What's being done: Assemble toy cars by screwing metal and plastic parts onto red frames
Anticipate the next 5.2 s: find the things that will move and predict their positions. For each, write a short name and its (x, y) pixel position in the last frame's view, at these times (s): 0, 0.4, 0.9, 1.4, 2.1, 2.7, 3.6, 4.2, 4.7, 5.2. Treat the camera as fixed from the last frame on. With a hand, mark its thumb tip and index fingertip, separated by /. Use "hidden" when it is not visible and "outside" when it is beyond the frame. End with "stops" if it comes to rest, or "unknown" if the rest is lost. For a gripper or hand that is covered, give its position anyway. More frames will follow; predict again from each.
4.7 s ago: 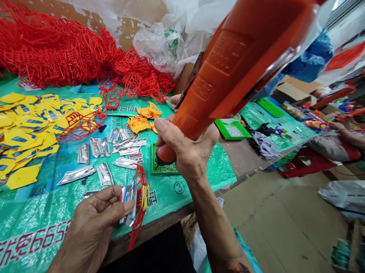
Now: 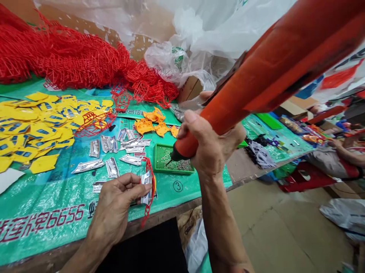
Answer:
orange electric screwdriver: (265, 80) hidden hidden hidden (212, 75) (167, 11) stops
red toy car frame with yellow and silver parts: (149, 189) (148, 188) (149, 188) (149, 188) (123, 186) (107, 190) (113, 191) (114, 188) (115, 191) (95, 196)
left hand: (153, 183)/(144, 187) (153, 181)/(146, 186) (154, 184)/(148, 189) (154, 185)/(149, 188) (116, 186)/(115, 183) (84, 189)/(92, 174) (97, 180)/(93, 185) (96, 175)/(100, 187) (93, 178)/(98, 191) (83, 184)/(105, 165)

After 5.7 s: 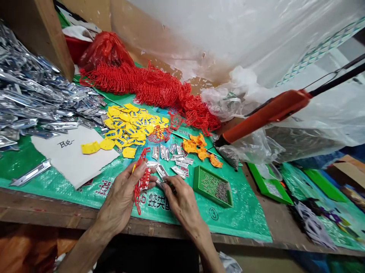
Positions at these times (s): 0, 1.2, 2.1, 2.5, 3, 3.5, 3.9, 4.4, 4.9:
red toy car frame with yellow and silver parts: (141, 178) (151, 179) (161, 189) (160, 190) (172, 191) (169, 192) (165, 193) (161, 192) (159, 192)
silver side panel: (161, 172) (162, 176) (185, 187) (175, 198) (182, 195) (181, 194) (181, 197) stops
left hand: (146, 163)/(151, 162) (153, 168)/(153, 160) (169, 177)/(164, 169) (171, 177)/(169, 171) (161, 173)/(170, 169) (162, 178)/(167, 171) (159, 179)/(165, 171) (162, 183)/(170, 171) (163, 185)/(172, 170)
right hand: (165, 183)/(162, 179) (169, 190)/(165, 168) (193, 191)/(188, 183) (182, 195)/(179, 185) (187, 191)/(184, 185) (184, 187)/(181, 179) (185, 190)/(182, 183) (188, 191)/(185, 182) (189, 192)/(185, 182)

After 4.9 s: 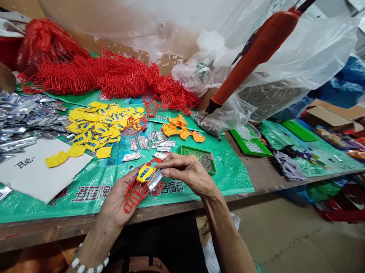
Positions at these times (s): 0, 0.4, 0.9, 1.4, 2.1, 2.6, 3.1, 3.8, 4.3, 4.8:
red toy car frame with yellow and silver parts: (142, 181) (142, 181) (139, 181) (137, 180) (124, 179) (131, 182) (131, 182) (125, 180) stops
silver side panel: (155, 180) (155, 181) (152, 181) (152, 175) (170, 170) (176, 173) (171, 174) (148, 180) (147, 179) (144, 179)
left hand: (144, 174)/(152, 158) (144, 174)/(153, 159) (143, 169)/(146, 156) (140, 168)/(146, 155) (119, 168)/(124, 156) (129, 171)/(133, 159) (127, 167)/(130, 160) (122, 169)/(123, 161) (123, 172)/(126, 156) (122, 172)/(129, 155)
right hand: (162, 173)/(156, 165) (162, 174)/(157, 168) (160, 173)/(156, 168) (159, 165)/(155, 165) (165, 160)/(164, 159) (165, 162)/(167, 165) (160, 162)/(162, 166) (152, 168)/(149, 170) (150, 167)/(147, 169) (148, 167)/(145, 168)

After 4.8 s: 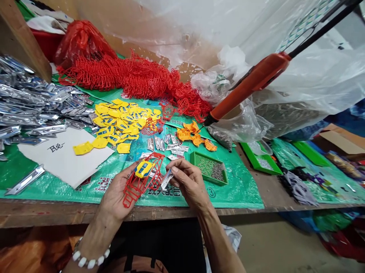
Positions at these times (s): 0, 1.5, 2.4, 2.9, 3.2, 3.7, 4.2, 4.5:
red toy car frame with yellow and silver parts: (143, 176) (140, 176) (122, 184) (122, 187) (120, 187) (120, 183) (124, 184) (128, 184)
silver side panel: hidden hidden hidden hidden (42, 135) (120, 143) (140, 179) (142, 194)
left hand: (142, 169)/(149, 153) (138, 168)/(145, 154) (115, 163)/(120, 159) (114, 165)/(124, 162) (112, 166)/(124, 162) (114, 164)/(120, 158) (128, 166)/(134, 160) (129, 170)/(139, 156)
right hand: (172, 168)/(168, 168) (173, 166)/(170, 167) (163, 162)/(161, 163) (52, 141)/(47, 142) (44, 140)/(48, 132) (124, 144)/(121, 143) (147, 177)/(148, 170) (150, 185)/(148, 180)

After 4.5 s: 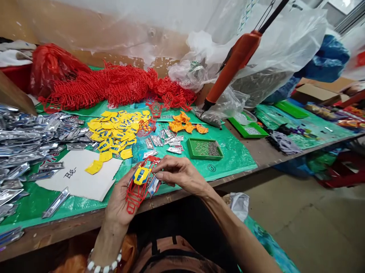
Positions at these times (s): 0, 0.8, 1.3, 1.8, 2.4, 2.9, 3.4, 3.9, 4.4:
red toy car frame with yellow and silver parts: (140, 182) (141, 180) (138, 177) (142, 173) (148, 172) (163, 148) (163, 153) (160, 162) (170, 163)
silver side panel: (153, 184) (160, 171) (151, 175) (154, 170) (160, 169) (164, 158) (155, 159) (162, 171) (171, 172)
left hand: (137, 171)/(142, 157) (136, 166)/(139, 161) (134, 163)/(136, 157) (134, 161)/(136, 156) (140, 160)/(141, 156) (149, 166)/(148, 159) (160, 164)/(158, 164) (159, 165)/(156, 163) (169, 166)/(168, 165)
right hand: (157, 175)/(154, 173) (165, 166)/(163, 160) (155, 183)/(153, 171) (160, 170)/(161, 178) (162, 170)/(166, 170) (171, 166)/(169, 160) (165, 170)/(159, 165) (179, 177)/(181, 162) (177, 166)/(179, 168)

